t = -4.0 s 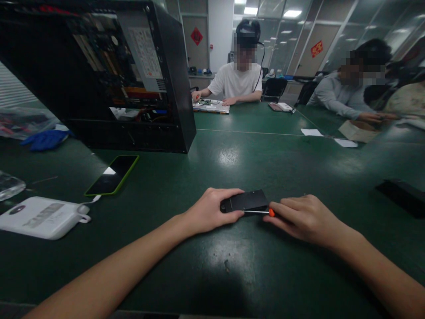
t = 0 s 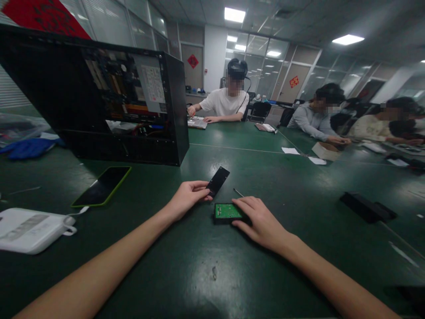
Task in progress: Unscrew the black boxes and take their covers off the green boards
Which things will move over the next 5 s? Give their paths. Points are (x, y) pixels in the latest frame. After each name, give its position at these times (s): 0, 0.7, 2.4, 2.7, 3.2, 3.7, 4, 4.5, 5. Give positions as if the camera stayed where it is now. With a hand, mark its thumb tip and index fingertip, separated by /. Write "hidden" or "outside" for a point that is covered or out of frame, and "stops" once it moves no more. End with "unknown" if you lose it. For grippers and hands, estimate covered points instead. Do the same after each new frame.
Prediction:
flat black box cover: (217, 182) (243, 212) outside (412, 240) (406, 237) (402, 238) (401, 238) (409, 243) (407, 242)
black box with green board: (228, 213) (412, 247) (394, 247) stops
left hand: (215, 190)/(213, 185) (228, 208)/(226, 205) (228, 223)/(237, 219) (228, 223)/(237, 219) (228, 223)/(237, 221) (227, 223)/(235, 221) (228, 224)/(236, 223) (229, 226)/(235, 225) (229, 228)/(236, 228)
right hand: (235, 222)/(230, 203) (409, 249)/(419, 245) (422, 241)/(421, 234) (400, 239)/(401, 235) (390, 232)/(395, 233) (389, 228)/(395, 232) (390, 229)/(395, 232) (409, 247)/(406, 242) (418, 256)/(411, 254)

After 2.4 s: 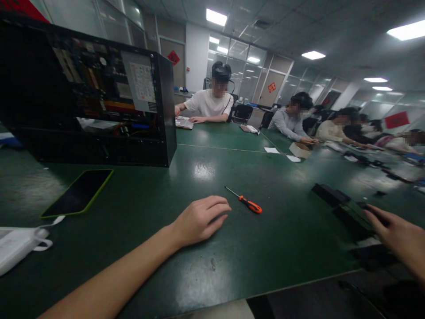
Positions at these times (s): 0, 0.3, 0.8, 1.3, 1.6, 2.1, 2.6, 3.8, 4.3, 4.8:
flat black box cover: (376, 215) (362, 217) (358, 216) (356, 217) (355, 217) (360, 220) (359, 219) hidden (346, 214) (346, 214)
black box with cover: (326, 195) (326, 195) (326, 195) (326, 195) (326, 195) (326, 195) (326, 195) (317, 187) (224, 209) (226, 210)
left hand: (225, 217)/(233, 213) (224, 217)/(232, 213) (224, 218)/(232, 215) (224, 218)/(230, 215) (224, 219)/(231, 218) (225, 220)/(231, 219) (225, 222)/(232, 221) (222, 215)/(229, 216) (221, 216)/(225, 197) (225, 214)/(227, 202)
right hand: (368, 217)/(367, 212) (355, 218)/(356, 215) (349, 213)/(352, 214) (348, 210)/(351, 213) (348, 211)/(352, 213) (361, 223)/(359, 220) (367, 228)/(362, 228) (318, 186)/(328, 189) (228, 219)/(233, 213) (249, 206)/(246, 202)

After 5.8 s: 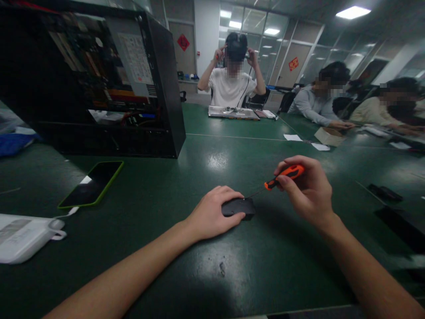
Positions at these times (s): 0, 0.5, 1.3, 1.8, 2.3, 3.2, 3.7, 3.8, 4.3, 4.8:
orange-handled screwdriver: (268, 185) (254, 185) (251, 196) (248, 196) (255, 198) (270, 188) (267, 185) (264, 187) (258, 197) (252, 204)
black box with cover: (238, 208) (237, 209) (234, 209) (234, 209) (232, 208) (233, 210) (232, 211) (232, 211) (228, 218) (228, 216)
left hand: (243, 216)/(247, 201) (243, 216)/(246, 201) (233, 218)/(237, 202) (234, 218)/(238, 202) (231, 219)/(235, 203) (240, 221)/(240, 205) (240, 221)/(241, 205) (239, 222)/(240, 204) (237, 234)/(239, 212) (235, 231)/(237, 207)
right hand: (277, 179)/(284, 162) (253, 183)/(253, 164) (252, 186)/(263, 176) (249, 187)/(260, 176) (261, 188)/(273, 188) (274, 168)/(278, 177) (274, 167)/(276, 176) (270, 168)/(271, 178) (258, 179)/(263, 189) (251, 200)/(251, 205)

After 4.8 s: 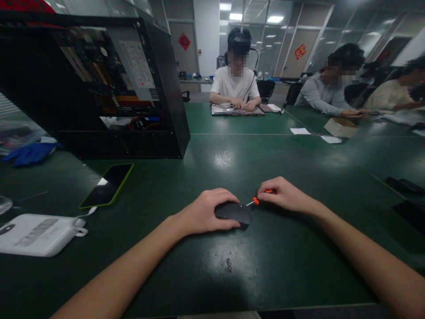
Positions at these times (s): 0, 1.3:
orange-handled screwdriver: (256, 201) (266, 191)
right hand: (256, 197)/(256, 202) (264, 187)/(267, 194)

